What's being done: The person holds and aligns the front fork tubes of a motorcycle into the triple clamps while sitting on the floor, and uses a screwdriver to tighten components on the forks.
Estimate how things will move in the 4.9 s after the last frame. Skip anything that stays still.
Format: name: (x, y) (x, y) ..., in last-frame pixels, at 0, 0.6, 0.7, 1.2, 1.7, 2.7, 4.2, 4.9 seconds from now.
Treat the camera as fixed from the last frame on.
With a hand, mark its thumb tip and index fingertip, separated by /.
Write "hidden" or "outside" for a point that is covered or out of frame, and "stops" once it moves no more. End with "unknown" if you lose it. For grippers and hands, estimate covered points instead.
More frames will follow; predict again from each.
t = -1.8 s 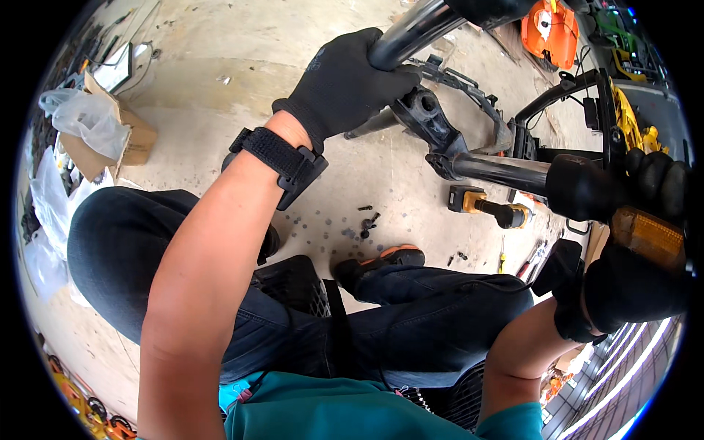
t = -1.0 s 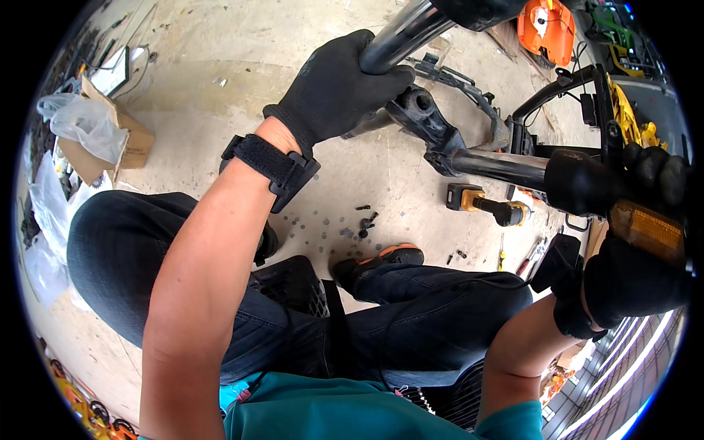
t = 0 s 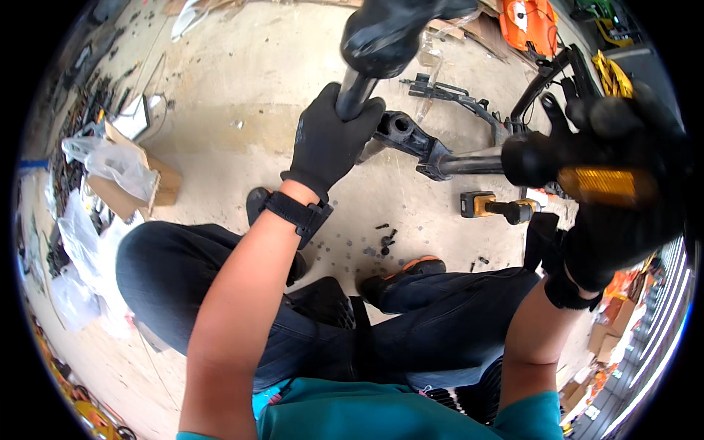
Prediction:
black fork leg with chrome tube and amber reflector: (380, 44) outside outside (320, 15) (335, 10) outside outside outside
black fork leg with chrome tube and amber reflector: (572, 165) (534, 33) (519, 30) (522, 72) (552, 82) (565, 78) (550, 60) (550, 68)
black triple clamp with steering stem: (405, 134) (403, 110) (400, 110) (393, 121) (402, 126) (416, 119) (408, 115) (406, 128)
left hand: (381, 105)/(356, 116) (352, 91)/(342, 115) (350, 92)/(341, 114) (359, 111)/(343, 119) (366, 110)/(343, 117) (382, 110)/(359, 118) (379, 107)/(357, 114) (416, 107)/(442, 39)
right hand: (665, 195)/(635, 95) (508, 110)/(543, 49) (495, 112)/(534, 47) (441, 117)/(450, 93) (473, 97)/(489, 86) (495, 84)/(502, 71) (465, 93)/(470, 75) (449, 97)/(448, 95)

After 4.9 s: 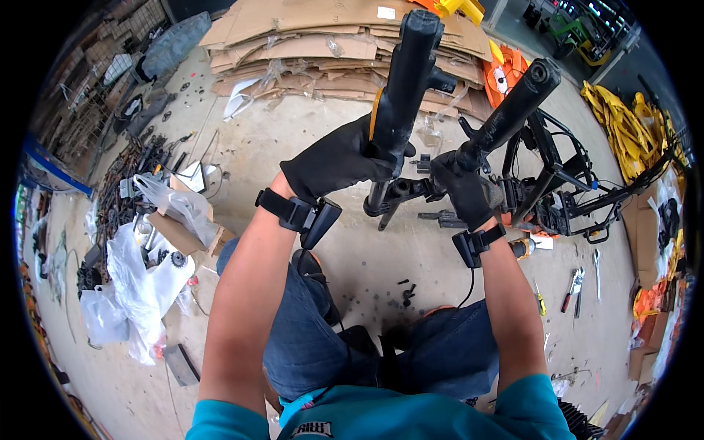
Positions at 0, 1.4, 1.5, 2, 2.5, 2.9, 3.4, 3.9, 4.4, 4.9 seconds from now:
black fork leg with chrome tube and amber reflector: (396, 110) (350, 110) (353, 109) (367, 120) (359, 134) (354, 149) (418, 209) (372, 188) (374, 159) (388, 156)
black fork leg with chrome tube and amber reflector: (497, 126) (502, 206) (508, 200) (513, 202) (506, 215) (505, 206) (496, 132) (447, 116) (448, 102) (432, 92)
black triple clamp with steering stem: (403, 189) (399, 189) (400, 190) (402, 203) (397, 215) (398, 214) (402, 208) (406, 203) (429, 197) hidden
left hand: (397, 172)/(410, 134) (371, 182)/(368, 151) (376, 185)/(372, 157) (382, 197)/(378, 174) (370, 215)/(377, 191) (367, 224)/(381, 197) (405, 265)/(422, 239) (415, 256)/(416, 235) (414, 229)/(422, 212) (429, 224)/(429, 205)
right hand: (433, 167)/(432, 166) (415, 217)/(420, 206) (416, 215)/(420, 203) (417, 225)/(416, 210) (411, 236)/(410, 225) (415, 231)/(418, 216) (417, 194)/(419, 195) (405, 209)/(410, 187) (408, 235)/(411, 212) (384, 244)/(393, 227)

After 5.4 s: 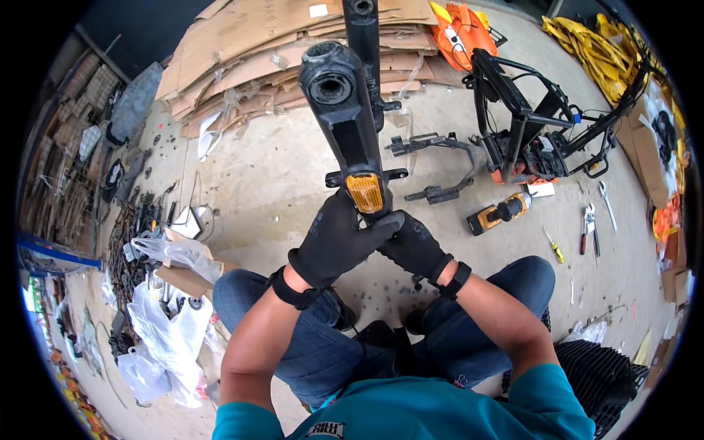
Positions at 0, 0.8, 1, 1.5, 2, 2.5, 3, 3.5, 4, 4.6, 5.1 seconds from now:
black fork leg with chrome tube and amber reflector: (359, 165) (364, 155) (371, 159) (369, 168) (367, 167) (373, 199) (369, 211) (378, 171) (376, 169) (382, 129) (488, 156)
black fork leg with chrome tube and amber reflector: (368, 60) (359, 30) (369, 30) (367, 37) (362, 36) (366, 20) hidden hidden hidden (382, 84) (344, 94)
black triple clamp with steering stem: hidden hidden hidden (366, 225) (366, 221) (361, 234) (359, 240) (354, 226) (351, 226) (358, 216) (346, 217)
left hand: (398, 225)/(386, 201) (353, 110)/(361, 92) (370, 108)/(376, 95) (380, 107)/(375, 97) (376, 107)/(381, 93) (380, 95)/(387, 67) (386, 107)/(400, 77) (375, 118)/(376, 93) (377, 115)/(373, 91) (392, 116)/(379, 84) (366, 113)/(354, 90)
right hand: (372, 242)/(371, 222) (366, 234)/(374, 231) (368, 235)/(377, 230) (376, 246)/(377, 222) (422, 135)/(402, 43) (317, 146)/(303, 94) (305, 154)/(291, 103) (386, 237)/(369, 170) (367, 244)/(360, 217) (362, 215)/(351, 189) (448, 187)/(445, 158)

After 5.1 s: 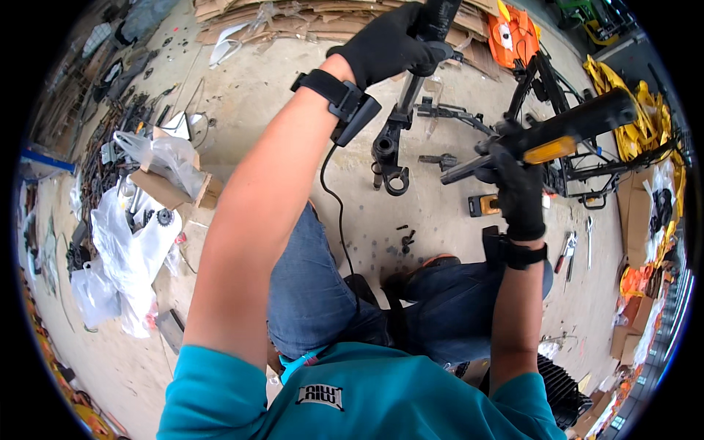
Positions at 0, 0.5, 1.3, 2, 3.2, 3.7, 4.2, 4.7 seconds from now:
black fork leg with chrome tube and amber reflector: (541, 140) (520, 176) (407, 201) (391, 227) hidden hidden (386, 212) (386, 212)
black fork leg with chrome tube and amber reflector: (435, 27) (413, 70) (416, 81) (407, 89) hidden hidden (403, 93) (403, 84)
black triple clamp with steering stem: (387, 146) (386, 146) (385, 138) (381, 144) (415, 188) (406, 189) (381, 153) (381, 149)
left hand: (452, 52)/(442, 29) (450, 48)/(438, 39) (447, 61)/(450, 53) (440, 50)/(449, 44) (455, 46)/(460, 34) (461, 54)/(454, 35) (460, 60)/(443, 38) (460, 52)/(437, 41)
right hand: (498, 152)/(499, 126) (465, 181)/(469, 161) (389, 204)/(391, 206) (377, 239)/(382, 230) (420, 185)/(414, 185) (414, 187)/(406, 189) (404, 194)/(392, 190) (405, 205)/(394, 190)

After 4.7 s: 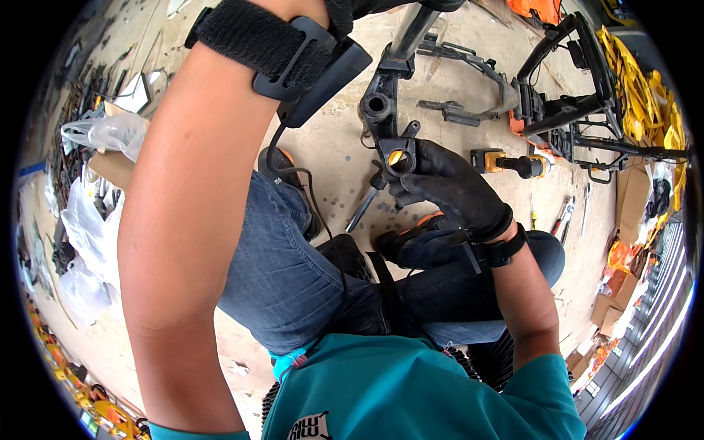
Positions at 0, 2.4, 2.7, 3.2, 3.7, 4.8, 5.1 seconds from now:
black fork leg with chrome tube and amber reflector: (424, 13) (419, 39) (422, 36) (439, 28) (443, 23) (454, 17) (458, 30)
black triple clamp with steering stem: (381, 108) (385, 113) (389, 111) (398, 111) stops
right hand: (408, 178)/(392, 153) (420, 179)/(422, 142) (441, 136)/(393, 155) (415, 153)/(390, 154) (430, 138)/(394, 147) (435, 143)/(406, 140) (419, 152)/(402, 160)

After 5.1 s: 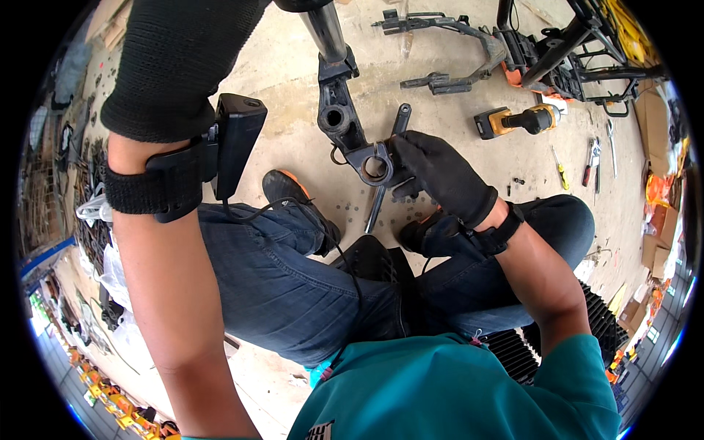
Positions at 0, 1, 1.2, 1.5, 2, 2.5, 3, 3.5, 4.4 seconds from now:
black fork leg with chrome tube and amber reflector: (319, 16) hidden hidden hidden hidden (354, 36) outside (324, 35) (304, 31)
black triple clamp with steering stem: (338, 120) (334, 144) (333, 149) (344, 118) (349, 123) (354, 122) (354, 123) (340, 133) (326, 130)
right hand: (396, 144)/(385, 155) (393, 205)/(386, 199) (391, 201)/(385, 195) (405, 162)/(396, 148) (368, 131)/(366, 119) (373, 127)/(367, 113) (375, 131)/(374, 115) (397, 149)/(377, 123) (352, 184)/(384, 143)

